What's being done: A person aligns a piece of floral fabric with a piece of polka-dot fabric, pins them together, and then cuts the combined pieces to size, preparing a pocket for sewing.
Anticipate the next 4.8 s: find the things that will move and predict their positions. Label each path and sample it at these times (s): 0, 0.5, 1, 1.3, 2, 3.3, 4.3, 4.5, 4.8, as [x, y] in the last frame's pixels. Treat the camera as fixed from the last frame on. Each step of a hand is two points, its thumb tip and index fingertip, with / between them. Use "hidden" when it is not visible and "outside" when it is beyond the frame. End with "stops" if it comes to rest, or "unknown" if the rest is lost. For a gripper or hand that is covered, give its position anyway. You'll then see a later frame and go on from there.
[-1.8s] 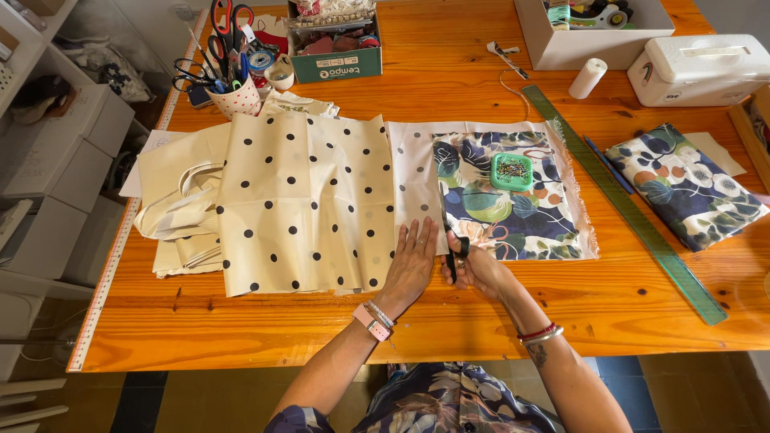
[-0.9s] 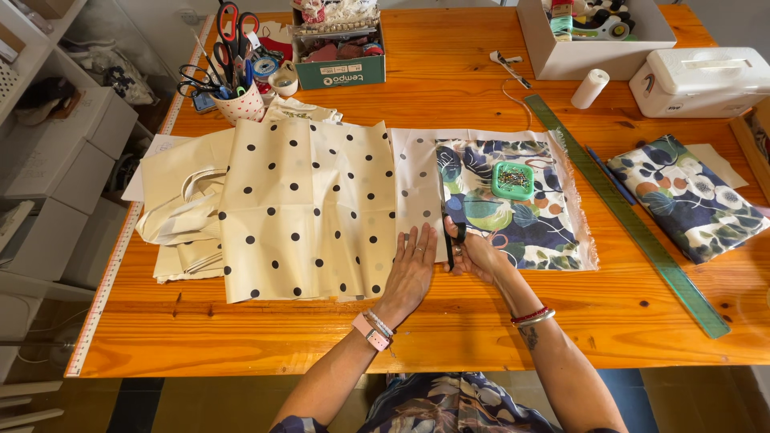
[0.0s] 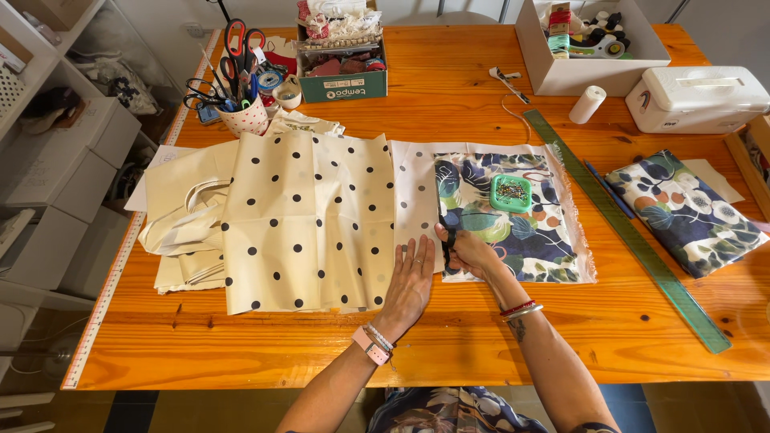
black-handled fabric scissors: [446, 238] [445, 217] [442, 207] [442, 207] [441, 190] [434, 162] [595, 192] [624, 193] [620, 285]
green pin box: [511, 194] [511, 194] [511, 194] [511, 194] [511, 194] [511, 194] [607, 224] [622, 231] [638, 232]
floral fabric piece with polka-dot lining: [507, 218] [507, 218] [507, 218] [507, 218] [507, 218] [507, 218] [494, 204] [487, 201] [478, 196]
left hand: [421, 271]/[433, 242] [421, 271]/[432, 239] [420, 268]/[430, 238] [419, 268]/[429, 238] [424, 269]/[431, 239] [413, 271]/[423, 239] [524, 270]/[507, 229] [529, 278]/[532, 230] [535, 257]/[556, 232]
right hand: [437, 226]/[441, 246] [436, 201]/[438, 226] [433, 190]/[435, 216] [429, 198]/[436, 217] [428, 183]/[434, 204] [421, 158]/[429, 180] [597, 231]/[630, 202] [620, 234]/[660, 214] [610, 308]/[610, 326]

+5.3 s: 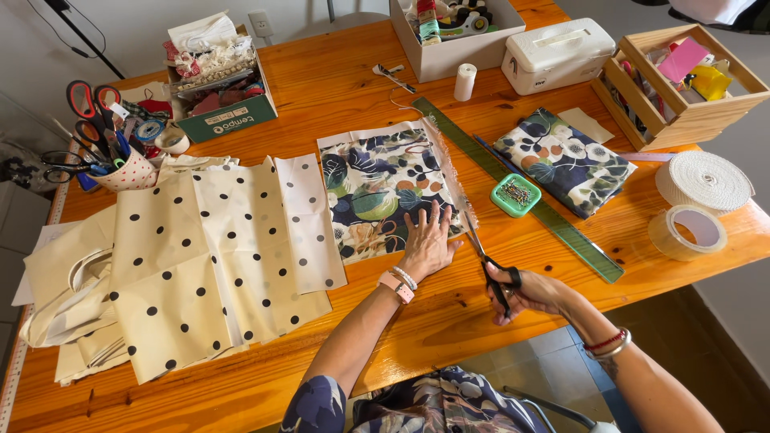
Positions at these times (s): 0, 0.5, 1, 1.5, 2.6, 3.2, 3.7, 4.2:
black-handled fabric scissors: [487, 265] [480, 255] [481, 256] [481, 258] [472, 254] [469, 250] stops
floral fabric piece with polka-dot lining: [389, 192] [386, 194] [385, 194] [386, 194] [387, 197] [391, 203] [391, 204] [394, 211]
left hand: [461, 243]/[447, 210] [443, 225]/[441, 202] [442, 226]/[444, 199] [444, 229]/[446, 201] [443, 234]/[445, 204] [444, 243]/[448, 209] [447, 246]/[447, 211] [448, 261]/[444, 221]
right hand: [487, 265]/[490, 297] [470, 253]/[477, 284] [471, 258]/[482, 283] [471, 260]/[482, 285] [460, 259]/[471, 280] [457, 239]/[461, 270] [455, 250]/[464, 271] [453, 237]/[455, 270]

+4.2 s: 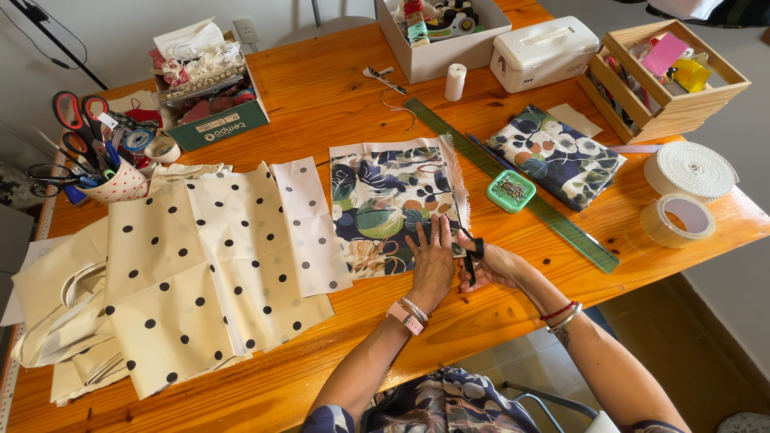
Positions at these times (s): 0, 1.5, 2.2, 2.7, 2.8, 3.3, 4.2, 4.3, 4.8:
black-handled fabric scissors: [467, 243] [468, 241] [465, 234] [464, 231] [461, 230] [466, 235] stops
floral fabric piece with polka-dot lining: [393, 209] [398, 217] [397, 223] [409, 226] [409, 226] [411, 219] stops
frayed pale fabric strip: hidden hidden [464, 197] [462, 194] [453, 179] [449, 159] [452, 146] [451, 146] [444, 139]
left hand: [449, 257]/[443, 217] [449, 270]/[449, 229] [439, 277]/[446, 237] [434, 217]/[418, 159] [428, 190]/[419, 124] [418, 166]/[408, 160] [418, 156]/[389, 153] [417, 154]/[403, 153] [418, 162]/[410, 159]
right hand: [453, 233]/[456, 266] [453, 234]/[460, 258] [452, 221]/[459, 254] [454, 245]/[467, 259] [452, 254]/[470, 261] [463, 262]/[472, 257] [463, 251]/[470, 249] stops

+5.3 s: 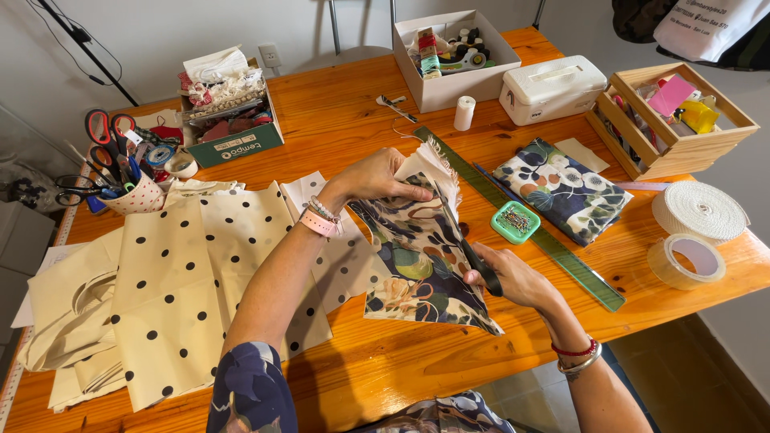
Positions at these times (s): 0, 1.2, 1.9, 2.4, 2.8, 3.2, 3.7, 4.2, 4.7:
black-handled fabric scissors: [470, 253] [471, 241] [467, 232] [466, 226] [484, 201] [481, 204] [493, 219] [475, 223] [507, 308]
floral fabric piece with polka-dot lining: [421, 253] [423, 257] [424, 262] [428, 264] [430, 265] [398, 255] [334, 232] [374, 264] [366, 262]
frayed pale fabric strip: [445, 174] [441, 169] [442, 172] [443, 170] [473, 205] [505, 242] stops
left hand: [425, 199]/[419, 195] [432, 197]/[407, 200] [437, 204]/[417, 204] [440, 208]/[422, 207] [448, 210]/[438, 208] [351, 225]/[364, 226] [406, 224]/[414, 218] [449, 306]/[443, 273] [431, 276]/[429, 252]
right hand: [454, 275]/[465, 271] [460, 264]/[474, 261] [456, 259]/[474, 256] [456, 254]/[474, 249] [456, 236]/[471, 220] [455, 240]/[469, 235] [492, 256]/[502, 244] [479, 245]/[483, 234] [504, 318]/[511, 366]

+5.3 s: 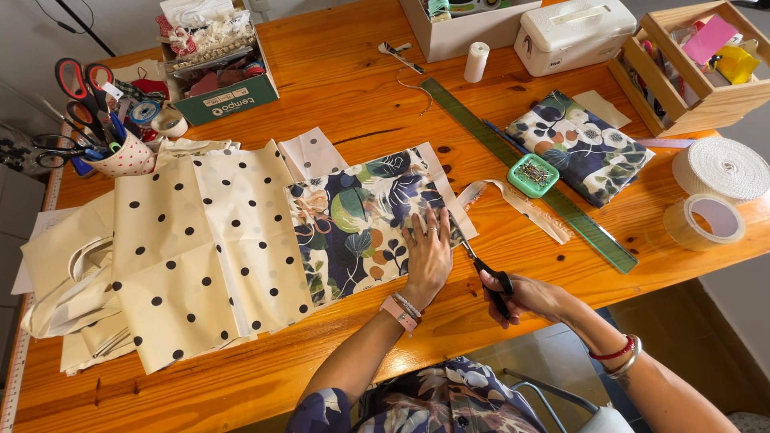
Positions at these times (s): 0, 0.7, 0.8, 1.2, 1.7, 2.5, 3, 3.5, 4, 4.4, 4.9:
black-handled fabric scissors: [480, 266] [481, 265] [482, 264] [482, 263] [483, 268] [476, 257] [476, 255] [478, 261] [472, 246] [476, 252] [475, 259]
floral fabric piece with polka-dot lining: [368, 224] [367, 223] [367, 222] [366, 222] [367, 223] [371, 225] [370, 224] [371, 225] [371, 226] [374, 225] [386, 233]
left hand: [450, 247]/[444, 208] [442, 240]/[443, 209] [442, 239]/[443, 208] [439, 241]/[443, 209] [437, 242]/[443, 210] [437, 244]/[444, 210] [437, 245]/[446, 211] [438, 242]/[444, 210] [443, 243]/[444, 211] [441, 250]/[447, 214] [404, 178]/[421, 140]
right hand: [480, 276]/[487, 303] [481, 279]/[485, 305] [480, 275]/[485, 303] [481, 276]/[486, 302] [482, 281]/[490, 303] [470, 263]/[478, 295] [472, 265]/[482, 291] [474, 277]/[483, 296] [467, 249]/[473, 277] [466, 260]/[475, 279] [466, 289]/[487, 289]

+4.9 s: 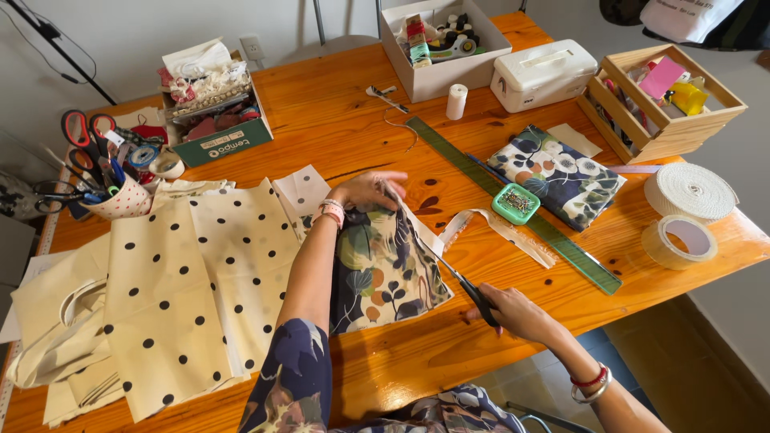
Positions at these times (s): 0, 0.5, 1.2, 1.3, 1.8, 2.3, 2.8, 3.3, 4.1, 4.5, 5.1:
black-handled fabric scissors: [467, 286] [474, 286] [479, 280] [479, 279] [479, 280] [478, 274] [479, 277] [476, 267] [468, 254] [469, 252] [464, 246]
floral fabric piece with polka-dot lining: [380, 265] [384, 248] [388, 246] [388, 245] [389, 246] [388, 246] [390, 249] [391, 253] [391, 257] stops
left hand: [395, 210]/[410, 174] [404, 202]/[396, 197] [394, 193]/[378, 193] [402, 196]/[382, 196] [407, 202]/[388, 201] [407, 202]/[386, 203] [410, 206]/[388, 206] [407, 210]/[386, 210] [407, 211]/[389, 209] [415, 210]/[398, 210] [419, 208]/[401, 211]
right hand: [460, 316]/[481, 316] [475, 319]/[482, 312] [473, 308]/[484, 299] [473, 309]/[484, 300] [473, 314]/[483, 300] [472, 307]/[484, 293] [468, 306]/[480, 294] [471, 293]/[480, 281] [468, 288]/[475, 271] [467, 285]/[480, 273] [461, 274]/[472, 260]

